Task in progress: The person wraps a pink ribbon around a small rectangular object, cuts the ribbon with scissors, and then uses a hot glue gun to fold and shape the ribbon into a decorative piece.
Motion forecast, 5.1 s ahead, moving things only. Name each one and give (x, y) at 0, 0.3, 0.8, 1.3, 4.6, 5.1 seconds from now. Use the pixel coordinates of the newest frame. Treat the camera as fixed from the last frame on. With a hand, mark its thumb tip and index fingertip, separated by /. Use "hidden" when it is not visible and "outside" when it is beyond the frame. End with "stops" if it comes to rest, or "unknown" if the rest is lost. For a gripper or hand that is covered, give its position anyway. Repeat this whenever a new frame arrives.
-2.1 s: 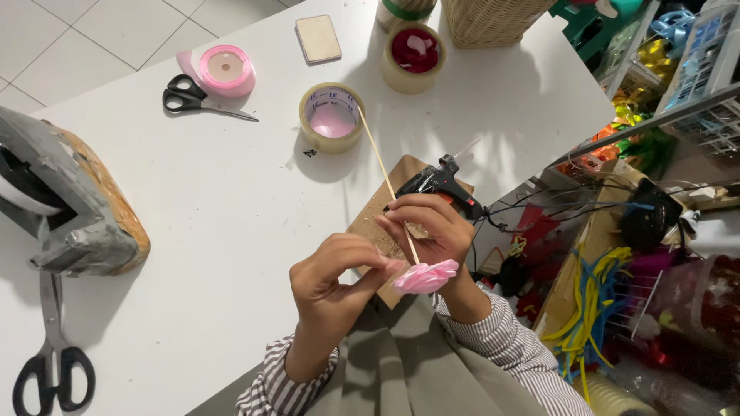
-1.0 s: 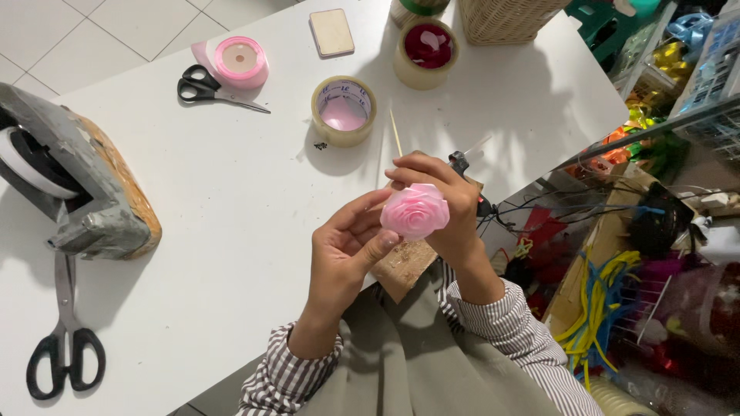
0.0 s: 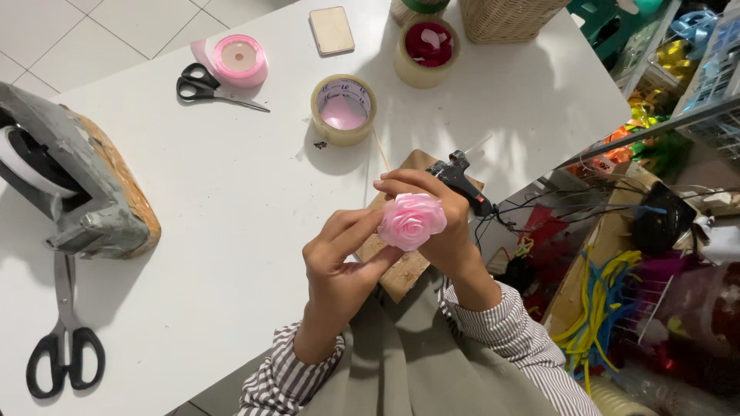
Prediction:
left hand: (409, 245)/(387, 207) (417, 280)/(375, 192) (383, 234)/(384, 222) (417, 276)/(402, 243) (342, 201)/(341, 199) (341, 198)/(340, 197)
right hand: (382, 219)/(384, 190) (385, 227)/(388, 196) (379, 236)/(388, 200) (379, 238)/(390, 200) unknown

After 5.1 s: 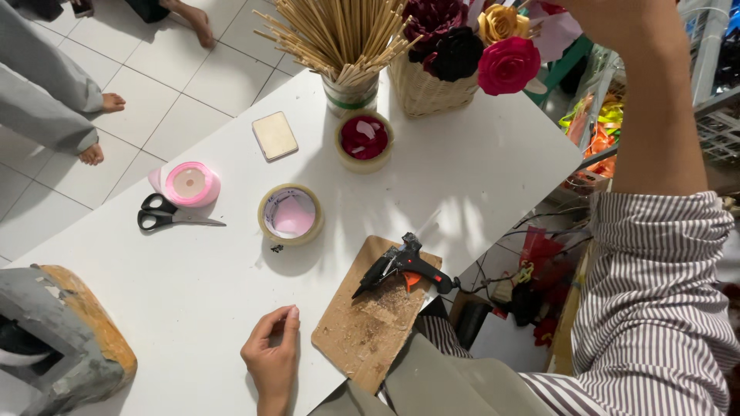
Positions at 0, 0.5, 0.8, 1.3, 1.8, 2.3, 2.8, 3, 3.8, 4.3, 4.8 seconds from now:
clear tape roll with pale pink petals inside: (290, 215) (290, 215) (290, 215) (287, 216) (285, 233) (292, 239) stops
pink ribbon spool: (191, 184) (191, 184) (191, 184) (191, 184) (191, 184) (196, 183) (243, 191) (233, 191) (339, 176) (342, 196) (343, 191)
left hand: (293, 312)/(293, 309) (296, 328)/(289, 323) (266, 340)/(260, 326) (255, 234)/(235, 208) (253, 229)/(245, 206) (202, 210)/(175, 185) (221, 223)/(217, 202) (222, 222)/(222, 214) (215, 222)/(207, 220) (245, 224)/(247, 228) (276, 166)/(265, 163)

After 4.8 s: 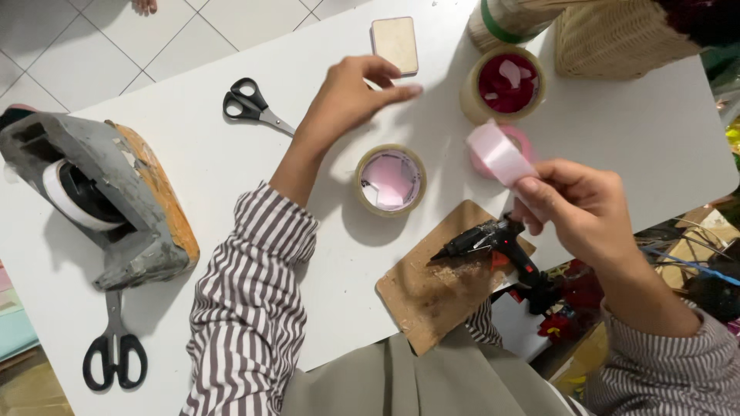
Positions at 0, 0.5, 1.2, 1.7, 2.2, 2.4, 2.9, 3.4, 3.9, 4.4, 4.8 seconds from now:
pink ribbon spool: (502, 150) (508, 150) (511, 169) stops
small rectangular lilac mirror with beige back: (395, 45) (398, 36) (461, 246) (469, 257) (465, 261) (467, 266) (475, 283) (469, 300) (444, 251) (449, 273) (445, 266)
left hand: (421, 91)/(396, 81) (391, 59)/(379, 39) (446, 278)/(449, 226) (451, 275)/(466, 242) (435, 254)/(442, 268) (429, 245)/(442, 259) (448, 257)/(460, 267) (457, 272)/(437, 240) (450, 268)/(446, 239) (444, 255)/(453, 252) (441, 266)/(445, 259)
right hand: (523, 184)/(511, 188) (570, 181)/(560, 186) (481, 252)/(505, 259) (477, 254)/(516, 259) (482, 265)/(509, 262) (503, 280)/(508, 276) (478, 264)/(468, 231) (458, 280)/(451, 269) (456, 255)/(464, 241) (463, 282)/(472, 266) (467, 281)/(472, 239)

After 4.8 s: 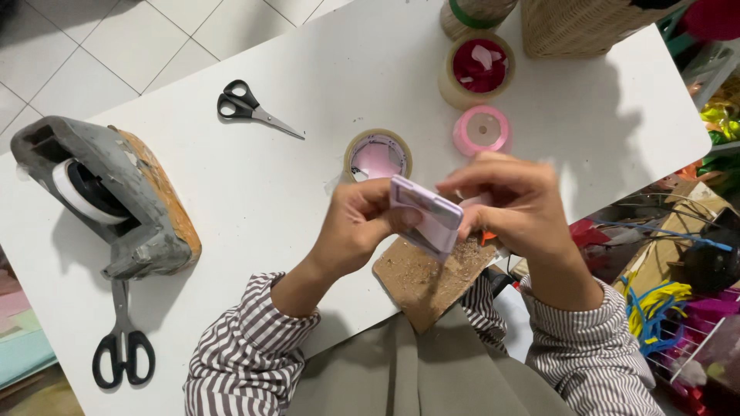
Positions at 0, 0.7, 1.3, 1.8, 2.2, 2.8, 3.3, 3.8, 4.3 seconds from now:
small rectangular lilac mirror with beige back: (424, 217) (431, 271) (412, 216) (431, 286) (426, 268) (416, 204) (408, 166) (409, 172) (425, 194)
left hand: (420, 218)/(424, 212) (407, 260)/(427, 254) (391, 218)/(397, 197) (420, 294)/(420, 297) (387, 256)/(416, 255) (397, 200)/(385, 167) (426, 226)/(410, 177) (391, 191)/(397, 212) (405, 207)/(407, 225)
right hand: (445, 229)/(447, 192) (487, 232)/(470, 245) (455, 230)/(448, 205) (503, 251)/(470, 255) (470, 259)/(450, 245) (451, 208)/(453, 199) (433, 220)/(430, 195) (405, 210)/(408, 201) (437, 200)/(449, 186)

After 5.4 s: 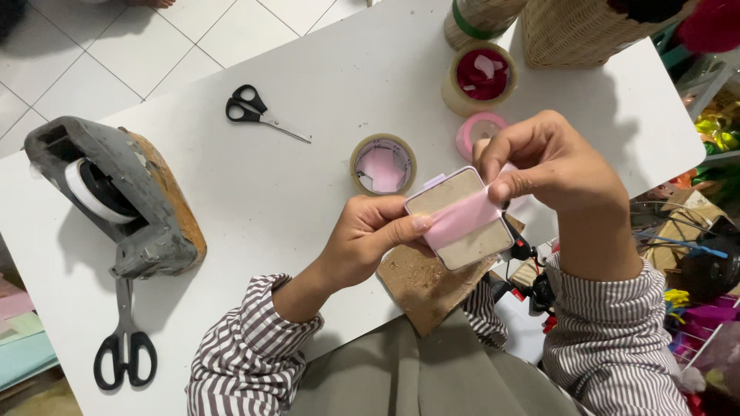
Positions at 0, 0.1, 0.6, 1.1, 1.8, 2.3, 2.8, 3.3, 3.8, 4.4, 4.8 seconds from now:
small rectangular lilac mirror with beige back: (459, 218) (457, 217) (453, 200) (464, 218) (434, 213) (418, 220) (315, 164) (368, 165) (408, 211) (429, 235) (426, 231)
left hand: (425, 223)/(431, 236) (425, 222)/(432, 233) (423, 212)/(425, 233) (439, 235)/(434, 197) (412, 219)/(408, 205) (420, 228)/(441, 193) (308, 177)/(323, 162) (377, 168)/(368, 201) (411, 213)/(396, 221) (431, 248)/(403, 262) (428, 241)/(423, 223)
right hand: (492, 194)/(493, 189) (490, 192)/(488, 181) (478, 175)/(481, 166) (470, 199)/(480, 195) (432, 237)/(433, 199) (429, 233)/(440, 226) (394, 240)/(395, 238) (429, 218)/(413, 214) (427, 182)/(438, 186) (445, 196)/(440, 209) (427, 184)/(426, 194)

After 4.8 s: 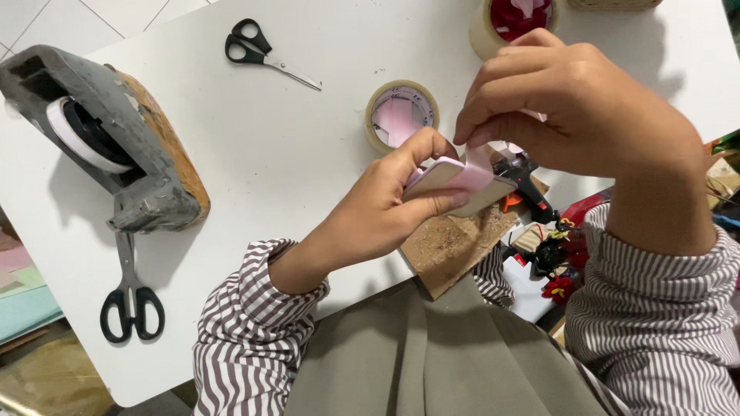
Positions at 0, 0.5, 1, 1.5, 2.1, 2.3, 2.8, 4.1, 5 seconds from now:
small rectangular lilac mirror with beige back: (461, 185) (456, 174) (432, 156) (441, 151) (428, 140) (439, 172) (454, 192) (439, 168) (467, 179)
left hand: (463, 195)/(458, 176) (458, 184)/(420, 153) (428, 165)/(410, 147) (444, 170)/(456, 130) (437, 152)/(442, 139) (453, 186)/(466, 170) (463, 217)/(451, 215) (458, 175)/(454, 160) (455, 188)/(446, 173)
right hand: (467, 129)/(464, 141) (446, 158)/(456, 150) (456, 213)/(441, 158) (452, 183)/(451, 152) (450, 201)/(448, 172) (480, 182)/(466, 179) (470, 186)/(487, 169) (457, 164)/(465, 152) (468, 214)/(462, 170)

